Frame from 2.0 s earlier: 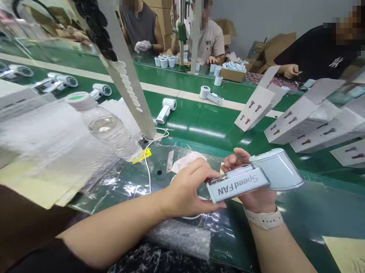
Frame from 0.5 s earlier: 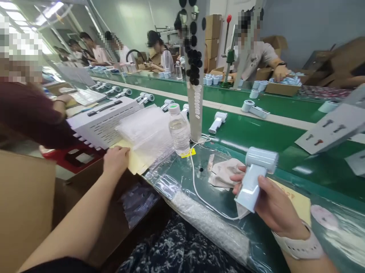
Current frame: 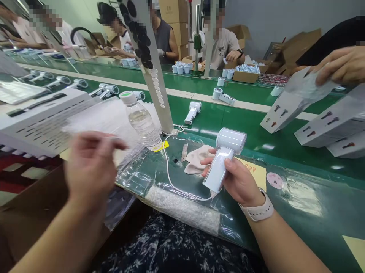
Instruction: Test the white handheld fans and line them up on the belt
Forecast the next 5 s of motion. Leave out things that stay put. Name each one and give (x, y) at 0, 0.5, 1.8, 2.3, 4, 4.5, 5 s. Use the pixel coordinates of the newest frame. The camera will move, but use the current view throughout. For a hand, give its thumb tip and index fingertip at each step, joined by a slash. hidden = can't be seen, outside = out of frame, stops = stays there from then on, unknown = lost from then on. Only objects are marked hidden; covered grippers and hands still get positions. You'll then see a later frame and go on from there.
white handheld fan: (224, 157) (227, 157) (217, 161) (202, 160) (202, 174) (136, 195) hidden
bubble wrap bag: hidden hidden (65, 126) (160, 156) (193, 168) (139, 192) hidden
left hand: (112, 140)/(103, 143) (217, 184)/(208, 186) (82, 123)/(56, 118) (196, 165)/(195, 161) (198, 156)/(194, 144) (123, 157)/(111, 137) unknown
right hand: (224, 156)/(212, 152) (223, 159)/(213, 154) (210, 162)/(212, 154) (201, 177)/(200, 155) (208, 199)/(192, 178) (213, 176)/(208, 167) (205, 173)/(205, 172)

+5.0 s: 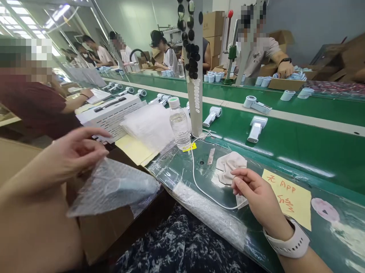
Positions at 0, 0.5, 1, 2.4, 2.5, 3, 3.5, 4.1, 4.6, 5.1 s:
white handheld fan: (257, 128) (257, 128) (265, 125) (249, 127) (257, 152) (221, 128) (219, 130) (218, 131) (224, 131) (226, 141)
white handheld fan: (212, 116) (212, 116) (212, 116) (259, 132) (259, 155) (232, 127) (234, 130) (232, 131) (236, 134) (241, 160)
white charging cable: (202, 193) (202, 193) (202, 193) (203, 191) (209, 193) (212, 202) (205, 214) (207, 215) (206, 215) (207, 224)
right hand: (233, 176)/(231, 175) (241, 173)/(237, 173) (245, 170)/(244, 170) (248, 165)/(243, 162) (251, 165)/(245, 162) (242, 169)/(238, 169) (224, 169)/(224, 180) (231, 167)/(228, 178) (238, 163)/(230, 180) (238, 167)/(244, 158)

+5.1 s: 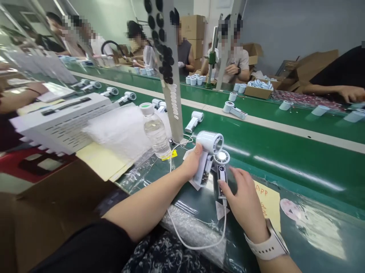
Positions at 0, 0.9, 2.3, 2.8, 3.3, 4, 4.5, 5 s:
white handheld fan: (206, 155) hidden hidden hidden hidden hidden (190, 170) (185, 170)
white handheld fan: (222, 173) (222, 184) (221, 178) hidden hidden (216, 177) (222, 166) (222, 166)
right hand: (219, 179)/(225, 169) (207, 196)/(208, 188) (234, 184)/(216, 176) unknown

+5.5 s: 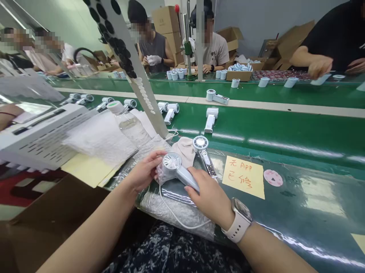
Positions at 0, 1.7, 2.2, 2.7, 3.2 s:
white handheld fan: (180, 171) (80, 229) hidden hidden hidden
white handheld fan: (204, 155) (204, 155) (204, 156) (199, 144) (179, 136)
white handheld fan: (211, 119) (211, 119) (211, 119) (226, 118) (202, 151)
bubble wrap bag: (153, 155) (79, 227) hidden hidden hidden
left hand: (167, 159)/(167, 156) (70, 172)/(61, 174) (194, 153)/(198, 133) (201, 149)/(199, 129) (175, 119)/(196, 132)
right hand: (188, 186)/(185, 171) (198, 172)/(198, 170) (227, 152)/(226, 152) (221, 133)/(222, 126) (208, 164)/(204, 157)

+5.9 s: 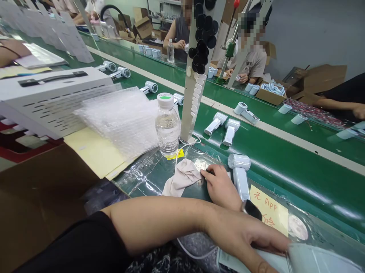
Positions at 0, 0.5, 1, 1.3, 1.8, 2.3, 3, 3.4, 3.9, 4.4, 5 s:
white handheld fan: (291, 262) (280, 225) (228, 144) (236, 150) (240, 158) (245, 171) (248, 175) (247, 173) (247, 173) (247, 174) (231, 153)
thin metal pry blade: hidden hidden hidden hidden (235, 189) (260, 179) (253, 177) (260, 181) (252, 181) (250, 184) (189, 203)
left hand: outside (278, 219)/(281, 239) (216, 127)/(245, 147) (232, 130)/(250, 154) (239, 142)/(244, 163) (251, 157)/(252, 176) (242, 153)/(263, 185) (241, 151)/(266, 180) (244, 152)/(265, 179) (244, 154)/(264, 180) (228, 136)/(246, 156)

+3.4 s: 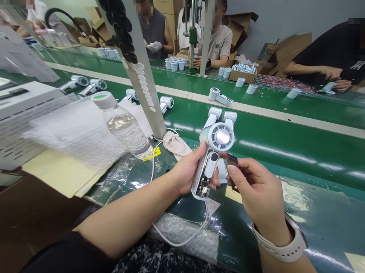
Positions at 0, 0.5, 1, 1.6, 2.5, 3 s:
white handheld fan: (212, 158) (212, 158) (213, 158) (193, 142) (181, 138) (183, 139)
thin metal pry blade: (232, 162) (225, 163) (223, 167) (173, 200) stops
left hand: (203, 138)/(231, 159) (205, 137)/(230, 158) (207, 139)/(229, 160) (186, 125)/(209, 141) (176, 128)/(188, 132) (182, 130)/(187, 139)
right hand: (229, 167)/(225, 172) (228, 168)/(224, 176) (223, 171)/(218, 184) (208, 155)/(206, 153) (180, 137)/(191, 138) (182, 139)/(195, 141)

